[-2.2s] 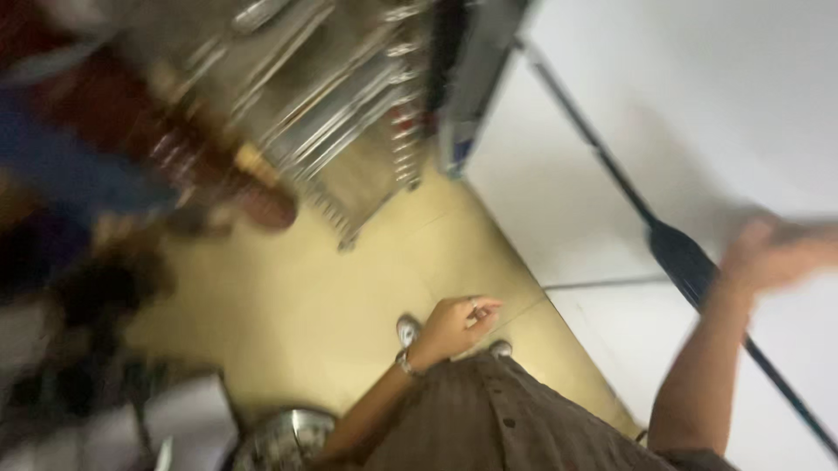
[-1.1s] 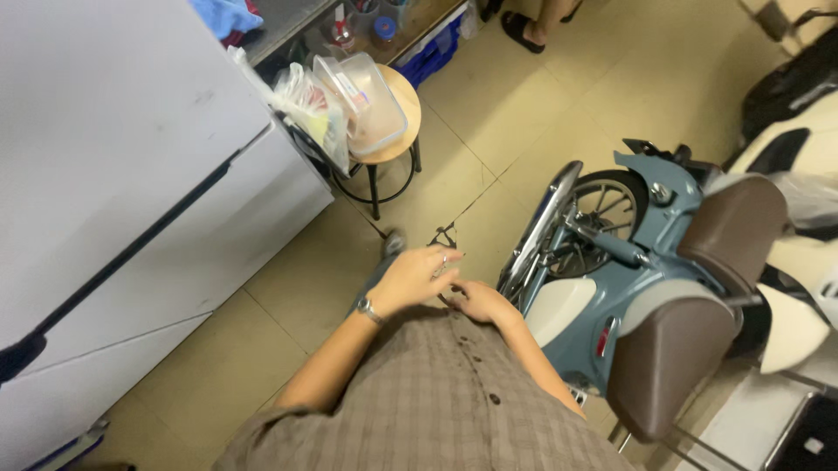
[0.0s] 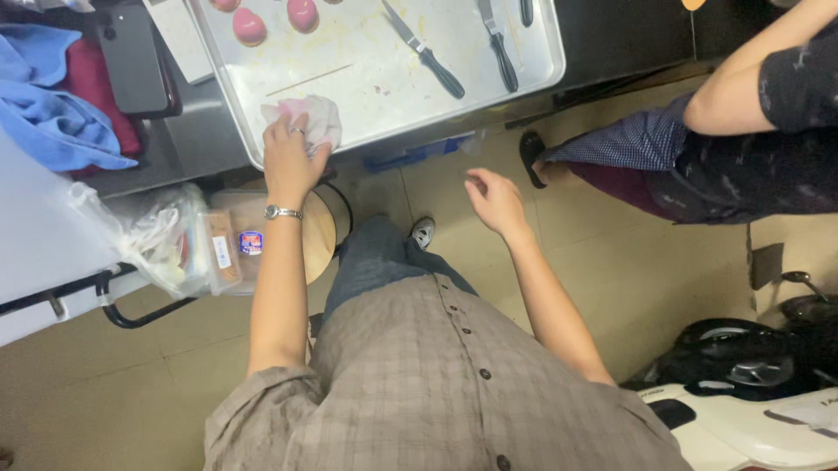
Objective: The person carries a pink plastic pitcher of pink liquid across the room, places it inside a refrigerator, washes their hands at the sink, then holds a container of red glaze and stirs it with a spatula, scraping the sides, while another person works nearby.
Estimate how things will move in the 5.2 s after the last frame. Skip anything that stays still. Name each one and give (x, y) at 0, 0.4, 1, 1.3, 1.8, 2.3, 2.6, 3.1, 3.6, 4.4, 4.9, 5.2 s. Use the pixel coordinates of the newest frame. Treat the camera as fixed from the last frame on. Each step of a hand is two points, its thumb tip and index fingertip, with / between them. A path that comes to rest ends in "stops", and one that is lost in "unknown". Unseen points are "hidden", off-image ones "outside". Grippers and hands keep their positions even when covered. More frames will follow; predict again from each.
white cloth with pink stains: (305, 123) (311, 121) (356, 140) (504, 134) (683, 312) (755, 340) (820, 352) outside outside outside outside outside
small black-handled offset spatula: (426, 54) (422, 42) (472, 34) (479, 50) (479, 50) hidden hidden hidden hidden hidden hidden hidden
left hand: (335, 137)/(307, 100) (325, 131)/(315, 114) (353, 140)/(350, 135) (493, 156)/(499, 130) (678, 321)/(683, 306) (777, 343)/(776, 338) (832, 336)/(829, 335) outside outside outside outside outside
right hand: (463, 179)/(465, 166) (425, 78)/(432, 52) (454, 106)/(458, 94) (500, 146)/(487, 132) (667, 307)/(675, 300) (734, 350)/(736, 342) (832, 368)/(827, 359) outside outside outside outside outside

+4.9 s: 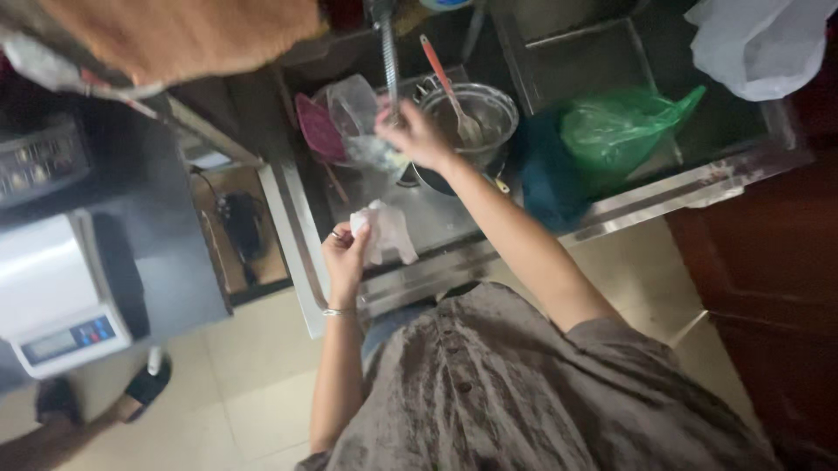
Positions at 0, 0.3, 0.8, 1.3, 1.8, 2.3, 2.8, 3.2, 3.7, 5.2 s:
white cloth with pink stains: (384, 232) (381, 192) (404, 181) (398, 188) (391, 209) (395, 197) (395, 187) (395, 202) (385, 187) (412, 202)
flexible chrome faucet spout: (394, 115) (399, 139) stops
left hand: (368, 215)/(367, 217) (382, 178)/(384, 188) (402, 163)/(400, 159) (390, 170)/(398, 165) (345, 174)/(364, 181) (379, 160)/(405, 152) (367, 161)/(400, 155) (370, 174)/(399, 171) (382, 157)/(406, 145) (391, 193)/(407, 182)
right hand: (369, 116)/(371, 83) outside/(328, 17) (380, 44)/(379, 16) (395, 147)/(369, 128) (392, 168)/(383, 150) (361, 181)/(371, 178) (372, 193)/(373, 183) (364, 196)/(374, 201) (373, 190)/(381, 188) (396, 163)/(405, 163)

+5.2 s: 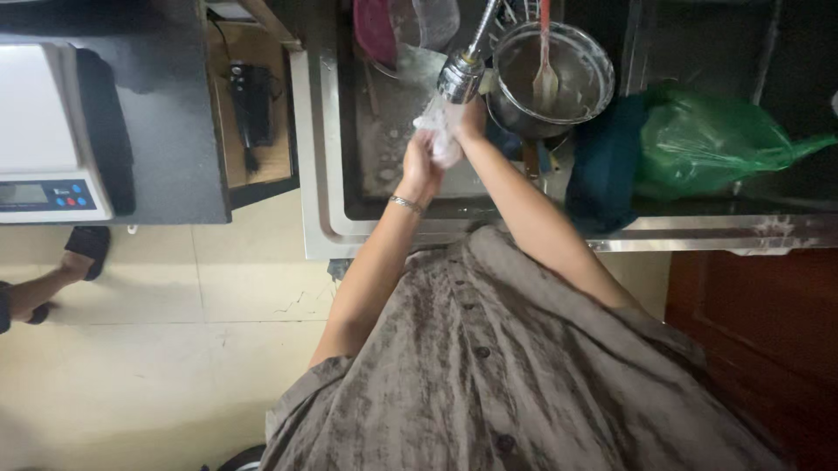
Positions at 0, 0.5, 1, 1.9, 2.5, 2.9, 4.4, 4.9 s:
white cloth with pink stains: (440, 136) (440, 129) (453, 133) (430, 138) hidden hidden (486, 194) (258, 394)
left hand: (420, 118)/(442, 111) (417, 96)/(453, 87) (468, 143)/(434, 112) (448, 127)/(438, 120) (427, 106)/(423, 99) (428, 106)/(424, 84) (431, 249)/(431, 235) (245, 378)/(259, 368)
right hand: (436, 81)/(446, 84) (416, 117)/(428, 118) (422, 76)/(437, 90) outside (437, 99)/(411, 100) (431, 108)/(406, 108) (448, 176)/(453, 168) (218, 411)/(223, 401)

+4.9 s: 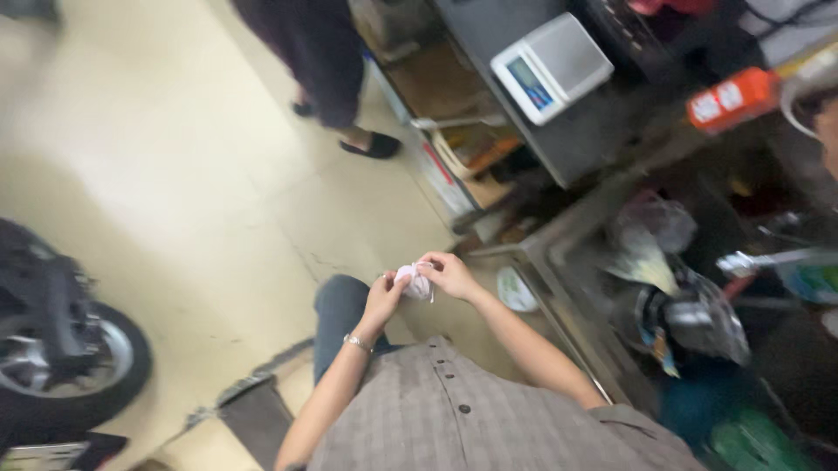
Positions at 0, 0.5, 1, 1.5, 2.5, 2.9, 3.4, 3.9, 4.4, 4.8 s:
white cloth with pink stains: (414, 281) (219, 220) (122, 109) outside outside outside outside outside outside outside
left hand: (416, 265)/(415, 271) (199, 217)/(199, 218) (115, 116)/(111, 111) outside outside outside outside outside outside outside
right hand: (403, 259)/(402, 259) (266, 206)/(256, 190) (139, 128)/(141, 124) outside outside outside outside outside outside outside

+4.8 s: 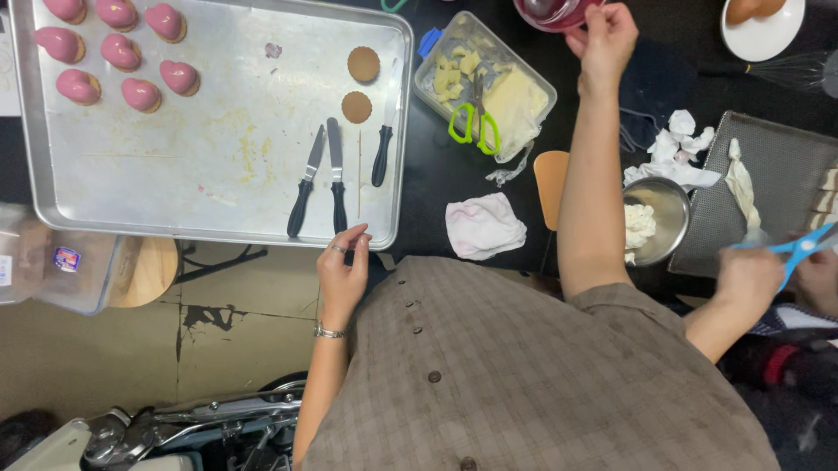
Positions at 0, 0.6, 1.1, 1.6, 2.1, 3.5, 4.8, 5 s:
clear plastic container of red glaze: (557, 9) (387, 150) (291, 198) (271, 182) (280, 176) (358, 195) (350, 189) (351, 193)
straight black-handled spatula: (385, 132) (385, 132) (385, 132) (385, 132) (388, 129) (302, 227) (314, 238) (310, 221)
left hand: (365, 238)/(364, 225) (308, 197)/(317, 114) (230, 220)/(254, 176) (217, 213)/(238, 179) (234, 212)/(246, 172) (288, 234)/(303, 172) (288, 226)/(294, 168) (291, 231)/(298, 168)
right hand: outside (439, 167)/(447, 172) (372, 179)/(373, 177) (369, 197)/(388, 197) (386, 159)/(404, 168) (381, 243)/(400, 232) (411, 247)/(415, 234) (387, 232)/(395, 224)

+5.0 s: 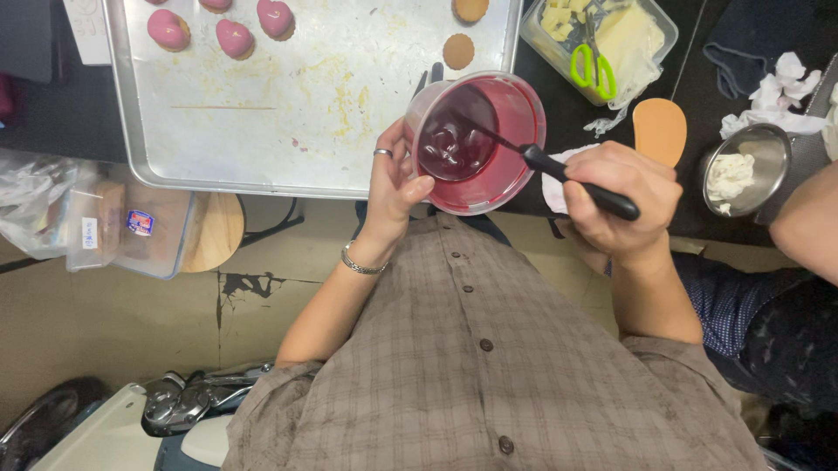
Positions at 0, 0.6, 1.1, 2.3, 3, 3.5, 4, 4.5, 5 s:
clear plastic container of red glaze: (475, 141) (475, 141) (466, 138) (459, 139) (457, 140) (465, 142) (458, 138) stops
straight black-handled spatula: (536, 157) (511, 179) (508, 169) (525, 158) (536, 173) (497, 179) (526, 213) (529, 182) (509, 193)
left hand: (428, 182)/(410, 116) (427, 179)/(410, 117) (423, 177)/(403, 114) (412, 173)/(394, 112) (413, 175)/(397, 113) stops
right hand: (565, 175)/(578, 166) (538, 193)/(550, 183) (534, 189)/(547, 180) (557, 175)/(570, 167) (564, 183)/(576, 175) (534, 203)/(542, 197) (542, 211)/(546, 207) (571, 195)/(576, 186) (542, 211)/(547, 206)

